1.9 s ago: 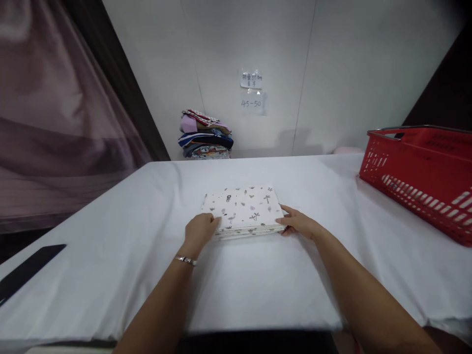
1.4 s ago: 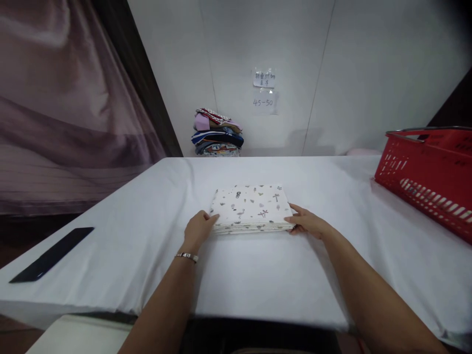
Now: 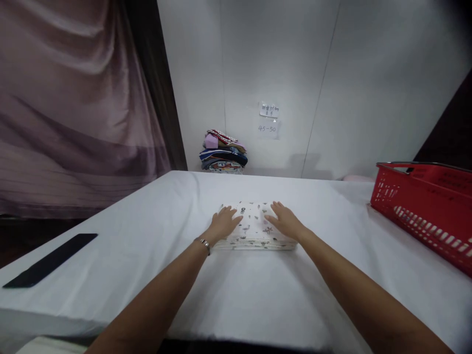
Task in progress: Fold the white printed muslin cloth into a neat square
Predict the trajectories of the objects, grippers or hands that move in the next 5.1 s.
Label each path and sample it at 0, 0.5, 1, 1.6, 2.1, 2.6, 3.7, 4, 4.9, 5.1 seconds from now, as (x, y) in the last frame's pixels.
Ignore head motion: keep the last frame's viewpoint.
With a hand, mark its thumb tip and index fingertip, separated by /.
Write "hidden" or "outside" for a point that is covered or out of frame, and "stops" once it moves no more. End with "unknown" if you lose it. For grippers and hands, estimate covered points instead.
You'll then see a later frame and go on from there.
white printed muslin cloth: (254, 224) (254, 224) (254, 224) (254, 224) (254, 224) (254, 223) (268, 226) stops
left hand: (241, 217)/(237, 211) (243, 216)/(236, 209) (242, 216)/(236, 208) (247, 210)/(244, 202) (246, 209)/(243, 202) unknown
right hand: (266, 216)/(269, 207) (266, 215)/(271, 207) (266, 214)/(272, 206) (254, 211)/(259, 203) (265, 210)/(270, 203) (284, 230)/(291, 220) (273, 235)/(270, 222) (273, 242)/(270, 230) (309, 218)/(309, 219) (315, 225)/(311, 215)

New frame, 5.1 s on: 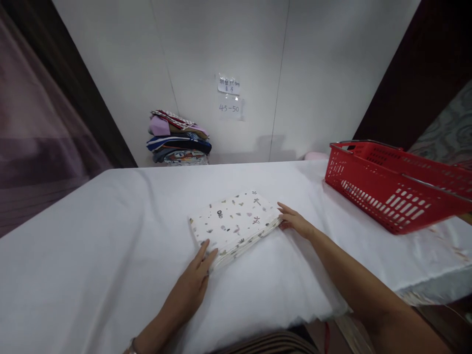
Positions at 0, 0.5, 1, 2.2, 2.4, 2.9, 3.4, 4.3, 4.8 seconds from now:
white printed muslin cloth: (235, 224) (235, 224) (236, 215) (241, 244) (237, 247) stops
left hand: (204, 277)/(217, 250) (199, 262)/(215, 245) (209, 238)/(215, 226) (183, 198)/(189, 197) (199, 218)/(202, 220) (195, 222)/(194, 220) (222, 229)/(216, 215) stops
right hand: (280, 215)/(278, 203) (279, 226)/(271, 209) (279, 224)/(270, 209) (290, 193)/(288, 180) (270, 206)/(268, 203) (265, 207)/(267, 203) (246, 225)/(248, 210) (229, 238)/(231, 219) (259, 237)/(262, 222)

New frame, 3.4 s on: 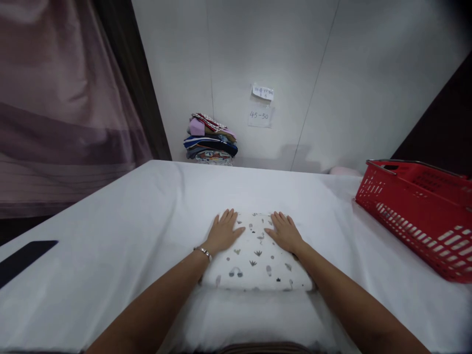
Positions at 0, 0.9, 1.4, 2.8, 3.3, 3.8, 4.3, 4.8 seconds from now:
white printed muslin cloth: (256, 249) (256, 249) (256, 249) (242, 241) (236, 235) (237, 236) (227, 228) (231, 226)
left hand: (243, 229)/(238, 214) (242, 228)/(237, 213) (241, 227)/(237, 213) (215, 219)/(209, 223) (215, 203)/(212, 199) (206, 217)/(191, 212) (208, 206)/(204, 199) (253, 216)/(247, 221)
right hand: (266, 230)/(269, 216) (251, 239)/(253, 222) (280, 245)/(283, 230) (270, 222)/(271, 213) (264, 232)/(268, 229) unknown

